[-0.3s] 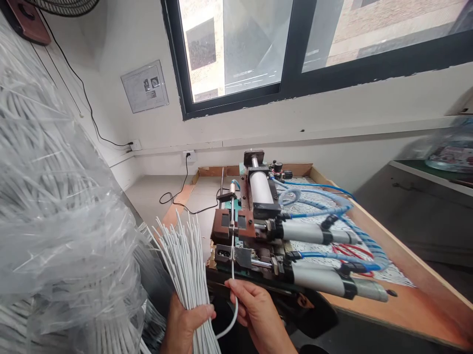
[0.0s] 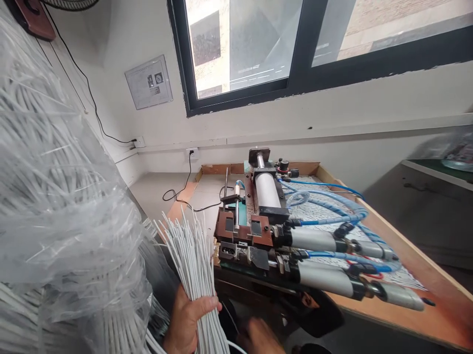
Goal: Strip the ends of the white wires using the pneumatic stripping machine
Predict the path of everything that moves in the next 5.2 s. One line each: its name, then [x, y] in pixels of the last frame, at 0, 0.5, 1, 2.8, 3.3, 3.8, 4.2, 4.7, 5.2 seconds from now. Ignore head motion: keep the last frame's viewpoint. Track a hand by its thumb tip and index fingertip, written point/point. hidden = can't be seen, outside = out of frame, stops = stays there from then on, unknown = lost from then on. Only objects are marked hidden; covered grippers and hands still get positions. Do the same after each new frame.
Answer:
large bundle of white wires: [195, 270] [201, 265] [194, 255] hidden [200, 267] [203, 266] [199, 259] [204, 259] [199, 258]
single white wire: hidden [233, 293] [239, 279] [259, 278] hidden hidden hidden hidden hidden
left hand: [214, 300]/[210, 290] [222, 293]/[219, 287] [217, 274]/[212, 270] unknown
right hand: [230, 319]/[239, 335] [234, 282]/[228, 288] [239, 267]/[237, 269] [234, 271]/[229, 278] [240, 269]/[235, 283] [235, 281]/[230, 284] [239, 264]/[236, 270] [234, 272]/[232, 278] [238, 263]/[236, 272]

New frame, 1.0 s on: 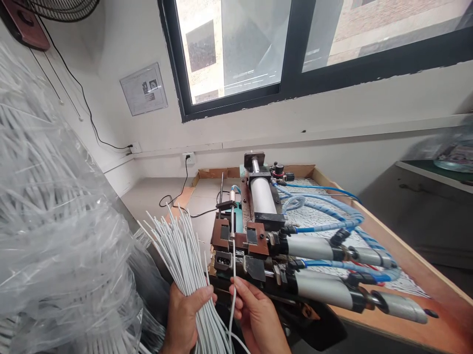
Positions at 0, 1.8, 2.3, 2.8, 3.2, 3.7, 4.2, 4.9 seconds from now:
large bundle of white wires: [187, 267] hidden [194, 280] [197, 279] [193, 271] [197, 271] [192, 271] [193, 274]
single white wire: [234, 293] [254, 291] hidden hidden hidden hidden hidden hidden
small bunch of stripped white wires: hidden hidden [260, 295] [262, 303] [260, 289] [254, 296] [256, 287] [250, 301]
right hand: [234, 280]/[232, 281] [229, 284]/[224, 292] [235, 282]/[230, 298] [230, 296]/[225, 298] [234, 276]/[231, 282] [229, 285]/[227, 291] [233, 275]/[231, 284] [219, 309]/[216, 306]

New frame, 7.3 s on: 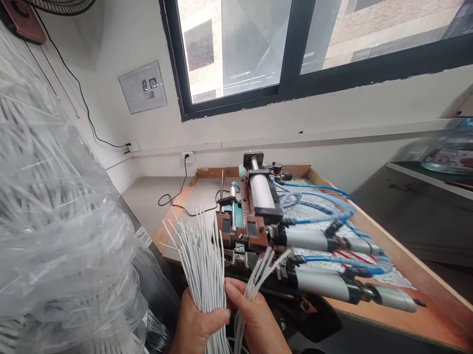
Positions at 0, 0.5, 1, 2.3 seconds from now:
large bundle of white wires: [205, 275] [196, 276] [187, 277] [196, 278]
small bunch of stripped white wires: [253, 289] [269, 316] [269, 316] hidden
right hand: [228, 283]/[223, 285] [239, 302]/[234, 297] [242, 308]/[239, 307] [237, 316]/[236, 302]

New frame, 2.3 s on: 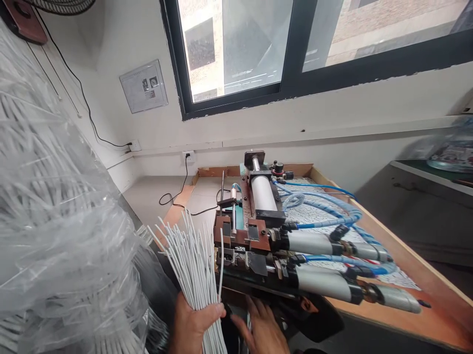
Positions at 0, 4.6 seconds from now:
large bundle of white wires: [196, 275] [189, 288]
left hand: [220, 304]/[214, 294] [211, 306]/[210, 309]
right hand: [236, 313]/[236, 300] [230, 316]/[227, 334]

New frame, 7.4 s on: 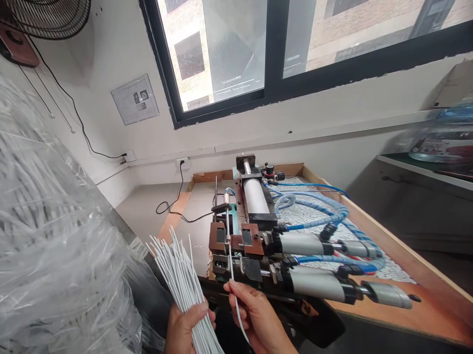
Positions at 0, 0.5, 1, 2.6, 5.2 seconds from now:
large bundle of white wires: [185, 289] [186, 293] [176, 287] [194, 320] hidden
single white wire: hidden [228, 353] [238, 311] hidden hidden
single white wire: hidden hidden hidden [218, 333] [258, 286]
left hand: [206, 302]/[203, 301] [208, 315]/[208, 306] [199, 295]/[199, 294] [214, 350]/[210, 335] unknown
right hand: [231, 281]/[225, 290] outside [235, 311]/[230, 326] outside/[209, 353] [228, 279]/[230, 292]

